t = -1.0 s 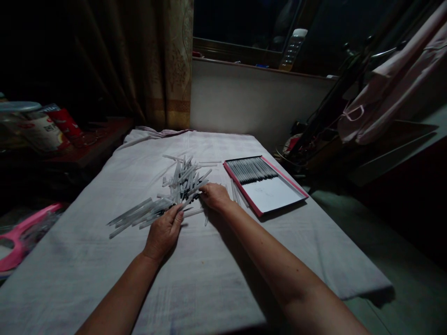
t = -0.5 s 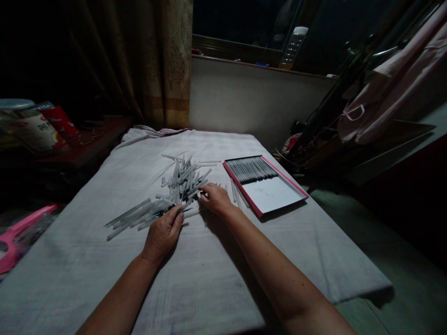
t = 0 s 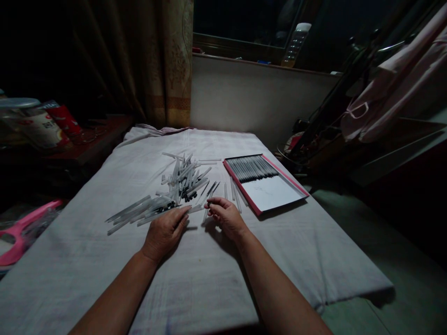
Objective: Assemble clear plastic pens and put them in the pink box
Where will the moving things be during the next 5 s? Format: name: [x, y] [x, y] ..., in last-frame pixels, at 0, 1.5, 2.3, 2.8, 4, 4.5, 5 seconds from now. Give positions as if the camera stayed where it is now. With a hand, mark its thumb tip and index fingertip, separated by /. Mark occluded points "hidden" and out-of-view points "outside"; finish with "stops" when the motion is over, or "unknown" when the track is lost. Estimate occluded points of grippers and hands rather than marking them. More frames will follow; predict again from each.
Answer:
right hand: [207, 205]/[207, 201] [205, 208]/[205, 217] [204, 213]/[202, 211] [205, 211]/[201, 208] [205, 209]/[205, 215] stops

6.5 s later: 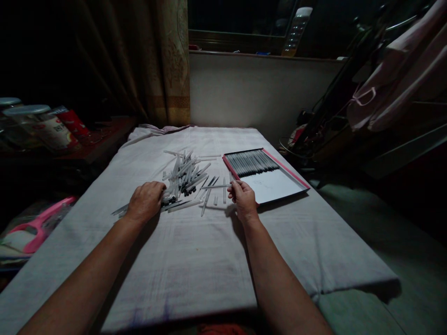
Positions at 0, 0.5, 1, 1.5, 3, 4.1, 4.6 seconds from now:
clear plastic pen: [217, 187] [209, 191] [203, 195] [201, 198] [200, 202] [268, 155] [267, 155]
left hand: [162, 193]/[166, 191] [187, 198]/[186, 199] [191, 202]/[188, 201] [193, 204]/[190, 202] [189, 200]/[186, 197] [182, 197]/[183, 198] [184, 197]/[185, 197]
right hand: [230, 180]/[231, 183] [226, 183]/[225, 187] [221, 186]/[220, 189] [217, 189]/[216, 192] [215, 204]/[213, 205] [272, 162]/[271, 161] [274, 158]/[271, 158]

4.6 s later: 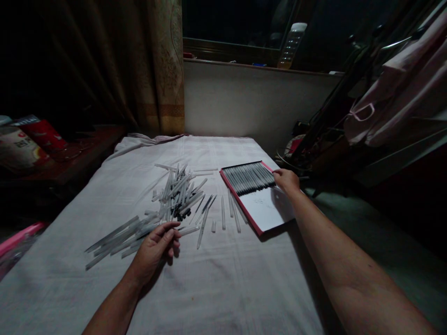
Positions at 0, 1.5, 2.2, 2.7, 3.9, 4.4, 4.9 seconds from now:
clear plastic pen: [202, 230] [181, 239] [175, 244] [177, 247] [175, 238] [163, 229] [171, 227]
thin pen refill: [205, 206] [205, 206] [198, 208] [199, 208] [190, 219] hidden hidden
left hand: [177, 230]/[178, 225] [181, 236]/[182, 229] [176, 232]/[177, 226] [176, 232]/[178, 224] [186, 246]/[188, 234] [165, 237]/[171, 224] [169, 235]/[174, 225]
right hand: [275, 174]/[272, 173] [178, 253]/[179, 235] [206, 207]/[205, 206] [207, 203]/[204, 204] [191, 209]/[194, 209] [198, 208]/[193, 209] [191, 216]/[187, 215]

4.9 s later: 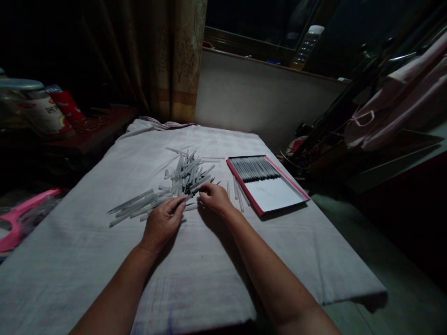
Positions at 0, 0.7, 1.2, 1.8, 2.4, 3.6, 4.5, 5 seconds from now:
clear plastic pen: [183, 200] [197, 206] [198, 208] [199, 209] [200, 209] [212, 202] [232, 182] [208, 200]
left hand: [184, 204]/[187, 198] [192, 213]/[197, 205] [194, 215]/[198, 208] [195, 217]/[200, 210] [196, 217]/[200, 210] [210, 207]/[213, 204] [205, 203]/[209, 196] [188, 195]/[182, 194]
right hand: [201, 194]/[196, 193] [205, 206]/[200, 203] [204, 208]/[202, 214] [205, 211]/[204, 209] [206, 212]/[205, 212] [213, 203]/[209, 202] [243, 190]/[239, 185] [222, 204]/[217, 202]

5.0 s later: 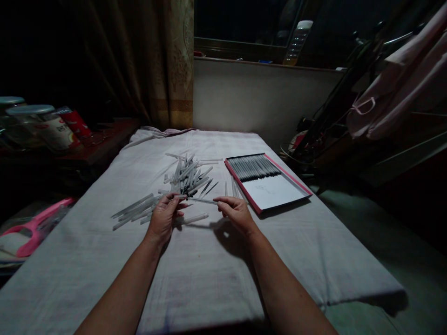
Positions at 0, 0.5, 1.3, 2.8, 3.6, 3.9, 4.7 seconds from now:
clear plastic pen: [203, 200] [201, 203] [199, 204] [270, 161] [274, 166] [272, 162] hidden
left hand: [182, 197]/[179, 196] [191, 201]/[187, 199] [191, 199]/[187, 198] [187, 193]/[184, 195] stops
right hand: [217, 203]/[212, 202] [212, 206]/[210, 204] [209, 206]/[204, 208] [274, 166]/[272, 166] [282, 177]/[278, 177] [277, 169]/[275, 168] [258, 164]/[260, 161]

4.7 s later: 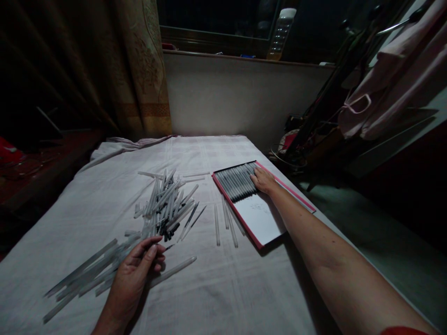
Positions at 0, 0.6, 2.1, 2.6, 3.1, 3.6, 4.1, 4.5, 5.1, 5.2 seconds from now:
clear plastic pen barrel: [174, 271] [174, 271] [174, 271] [167, 279] [179, 266] [194, 256] [187, 264] [190, 266] [193, 267] [193, 267]
thin pen refill: [167, 248] [167, 248] [164, 254] [157, 263] [152, 262] [152, 268] [151, 275] [163, 267] [171, 262] [171, 263]
left hand: [161, 246]/[160, 241] [161, 246]/[160, 242] [157, 251]/[160, 240] [147, 262]/[156, 249] [144, 272]/[150, 258] [162, 260]/[165, 262] [136, 265]/[145, 253] [162, 282]/[164, 268] [161, 280]/[170, 267] [162, 281]/[170, 267]
right hand: [250, 175]/[252, 171] [244, 178]/[246, 169] [223, 190]/[220, 183] [187, 271]/[187, 264] [201, 257]/[202, 256] [215, 250]/[214, 242] [211, 257]/[209, 248] [211, 256]/[213, 245] [216, 253]/[216, 243] [215, 254]/[216, 244]

